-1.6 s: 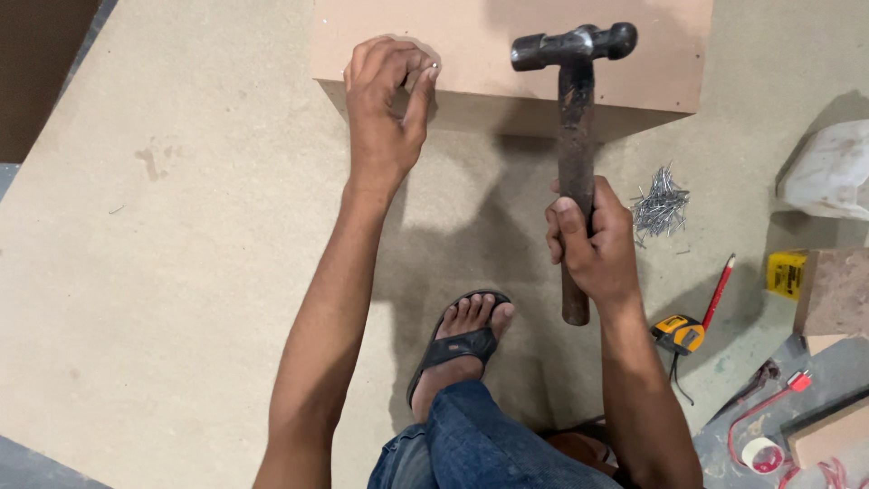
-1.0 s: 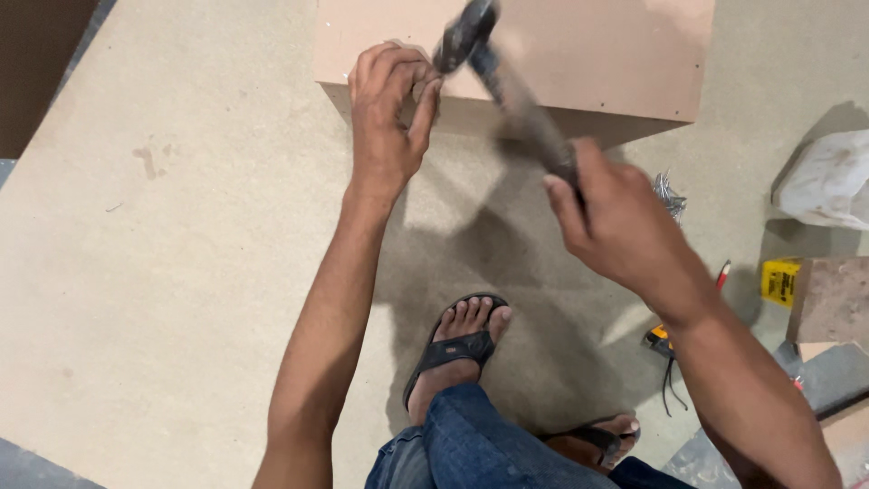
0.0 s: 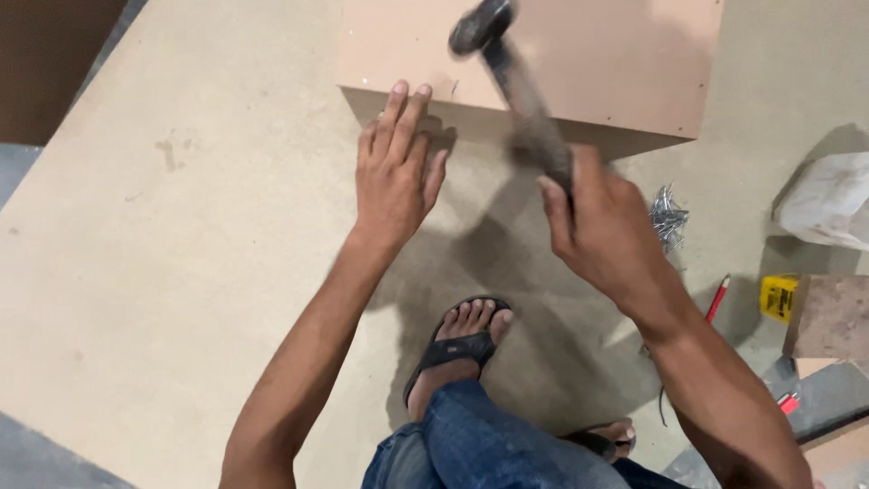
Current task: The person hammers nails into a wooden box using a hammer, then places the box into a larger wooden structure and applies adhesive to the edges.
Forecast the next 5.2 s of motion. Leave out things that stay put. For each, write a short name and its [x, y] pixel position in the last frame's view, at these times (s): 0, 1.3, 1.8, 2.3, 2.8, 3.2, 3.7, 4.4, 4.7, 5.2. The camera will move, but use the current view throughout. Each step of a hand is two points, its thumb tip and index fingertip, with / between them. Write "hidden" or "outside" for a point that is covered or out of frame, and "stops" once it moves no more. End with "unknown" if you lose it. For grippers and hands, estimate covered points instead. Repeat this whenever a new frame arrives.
ball-peen hammer: [527, 109] [503, 140] [553, 148] [494, 138] [509, 235] [512, 257] [518, 272] stops
wooden drawer box with nailed base panel: [536, 65] [536, 65] [536, 65] [536, 65] [536, 65] [536, 65] [536, 65] [534, 65] [520, 75] [276, 180]
right hand: [548, 187]/[567, 163] [521, 205]/[536, 177] [525, 198]/[545, 165] [508, 193]/[527, 171] [525, 267]/[540, 242] [531, 267]/[540, 250] [567, 232]/[571, 216] [610, 157]/[631, 139] [666, 131]/[680, 126] [546, 53]/[560, 76]

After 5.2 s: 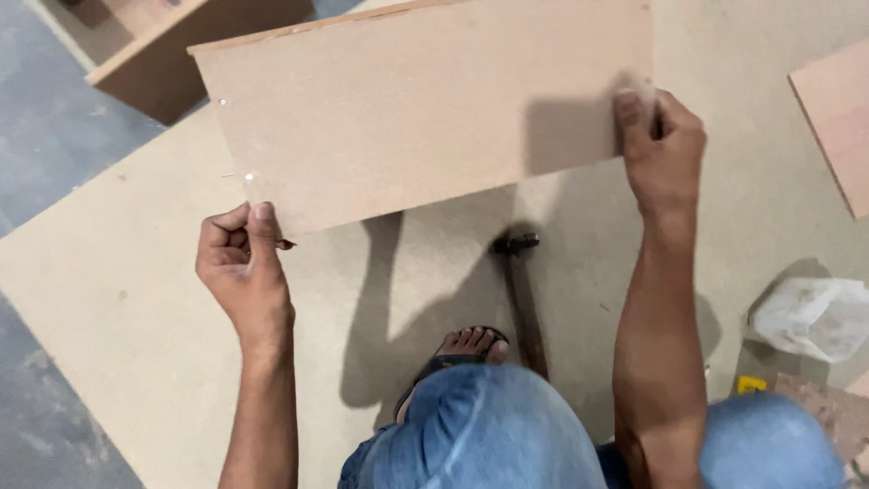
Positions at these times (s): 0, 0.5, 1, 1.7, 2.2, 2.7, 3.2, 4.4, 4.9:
wooden drawer box with nailed base panel: [434, 111] [308, 115] [308, 105] [189, 223] [161, 429] stops
left hand: [262, 207]/[262, 215] [150, 252]/[160, 248] [173, 248]/[111, 231] [128, 338]/[115, 344] [385, 132]/[386, 131] [320, 67]/[297, 60] [303, 91]/[282, 82] [378, 113]/[341, 94] [471, 68]/[483, 69]
right hand: [623, 95]/[622, 122] [510, 80]/[517, 91] [528, 83]/[522, 52] [478, 165]/[446, 158] [406, 120]/[407, 96] [422, 94]/[440, 60] [377, 87]/[392, 52] [274, 30]/[276, 36] [646, 89]/[630, 89]

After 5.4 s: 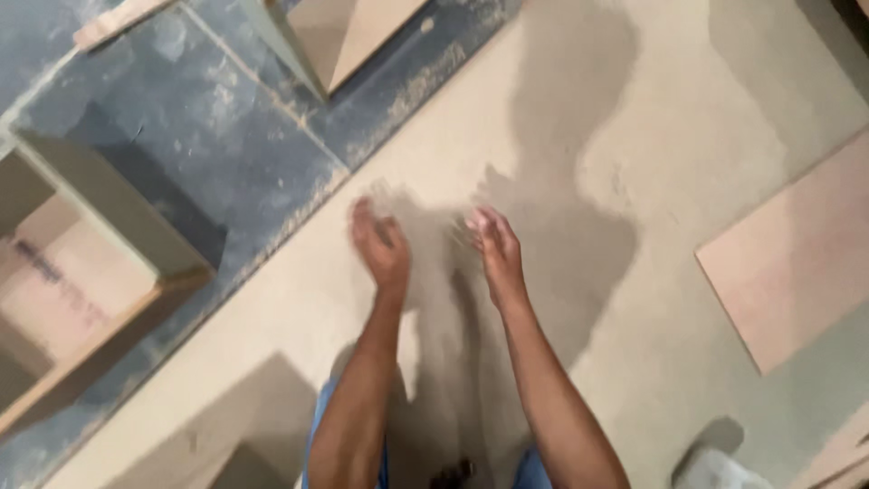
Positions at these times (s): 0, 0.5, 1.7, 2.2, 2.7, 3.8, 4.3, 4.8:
open four-sided wooden box frame: [346, 34] outside [539, 101] [667, 355] outside outside outside outside
left hand: [393, 220]/[373, 202] [352, 225]/[325, 204] [336, 216]/[313, 199] [316, 267]/[304, 239] outside outside [626, 443]/[616, 430] [605, 474]/[608, 458]
right hand: [483, 222]/[481, 208] outside outside [674, 331]/[701, 301] outside outside outside outside

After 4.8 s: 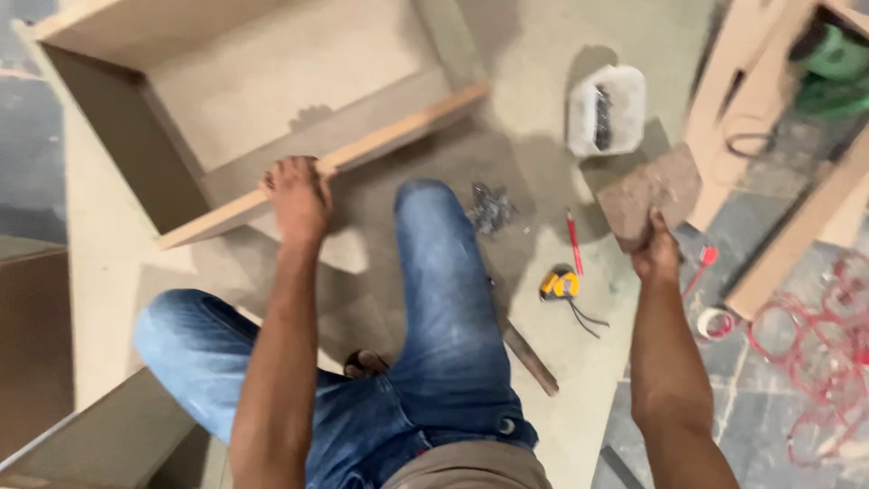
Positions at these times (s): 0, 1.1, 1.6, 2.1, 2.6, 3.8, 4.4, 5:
open four-sided wooden box frame: [265, 95] [150, 167] stops
yellow glue tub: hidden hidden [288, 271] [283, 276] [324, 255] [181, 178] [193, 139] [237, 118]
stained brown board scrap: [649, 196] [330, 266] [355, 219] [562, 193] [580, 227] stops
left hand: [326, 175]/[309, 163] [348, 302]/[292, 274] [323, 296]/[241, 265] [320, 299]/[244, 250] [350, 290]/[279, 248] [209, 194]/[135, 172] [217, 151]/[170, 116] [241, 139]/[197, 99]
right hand: [657, 204]/[648, 197] [330, 319]/[342, 242] [373, 303]/[360, 218] [546, 222]/[586, 179] [365, 329]/[347, 262] [279, 27]/outside [301, 18]/outside [232, 30]/outside

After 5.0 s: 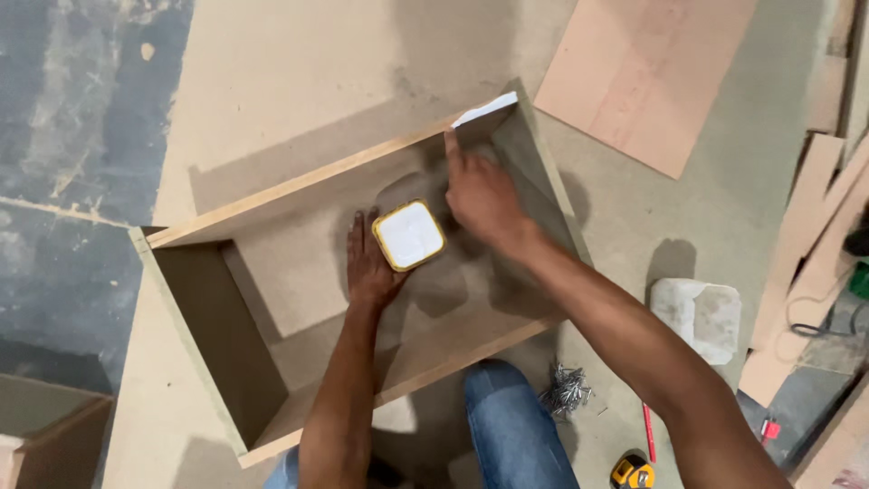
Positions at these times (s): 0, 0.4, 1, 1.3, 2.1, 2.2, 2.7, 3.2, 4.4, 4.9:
yellow glue tub: [409, 235] [389, 251] stops
left hand: [415, 259]/[385, 216] [357, 255]/[335, 223] [354, 262]/[335, 231] [355, 257]/[336, 226] [349, 263]/[329, 234] [349, 263]/[329, 234] [346, 263]/[323, 235] [347, 271]/[325, 242] stops
right hand: [461, 183]/[456, 133] [481, 154]/[501, 93] [470, 174]/[488, 114] [472, 176]/[475, 121] [485, 140]/[494, 101] [481, 145]/[484, 103] [443, 150]/[447, 101] [427, 204]/[417, 140] [372, 205]/[358, 141] [361, 221]/[340, 163]

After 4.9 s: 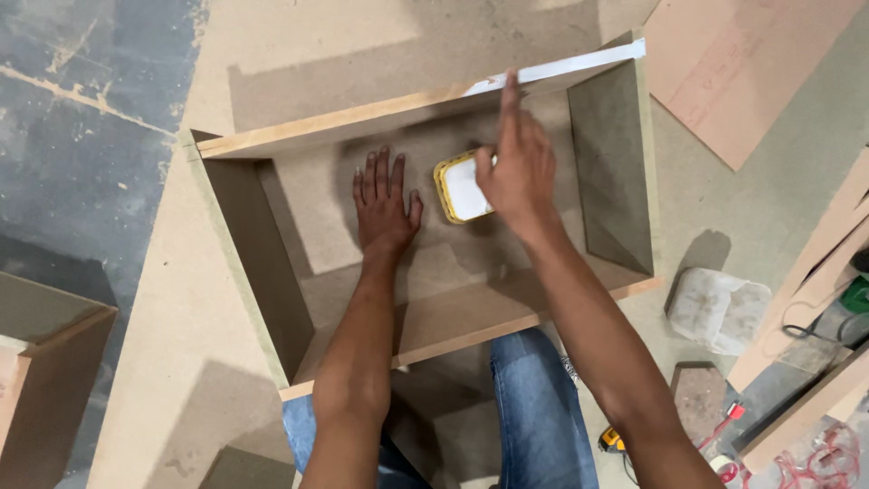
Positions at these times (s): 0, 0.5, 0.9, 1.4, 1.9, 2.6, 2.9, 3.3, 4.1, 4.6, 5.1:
left hand: [415, 195]/[399, 156] [415, 198]/[399, 158] [412, 199]/[395, 161] [348, 225]/[316, 194] [342, 221]/[311, 190] [342, 219]/[311, 188] [342, 218]/[312, 187] [346, 219]/[316, 188] [353, 226]/[323, 194] [350, 222]/[320, 191] [352, 217]/[319, 184]
right hand: [477, 151]/[500, 78] [462, 149]/[481, 71] [460, 183]/[475, 118] [463, 258]/[468, 197] [472, 266]/[464, 220] [401, 181]/[425, 107] [384, 188]/[400, 114] [444, 162]/[464, 84] [415, 181]/[428, 104] [363, 193]/[360, 117] [331, 179]/[326, 98]

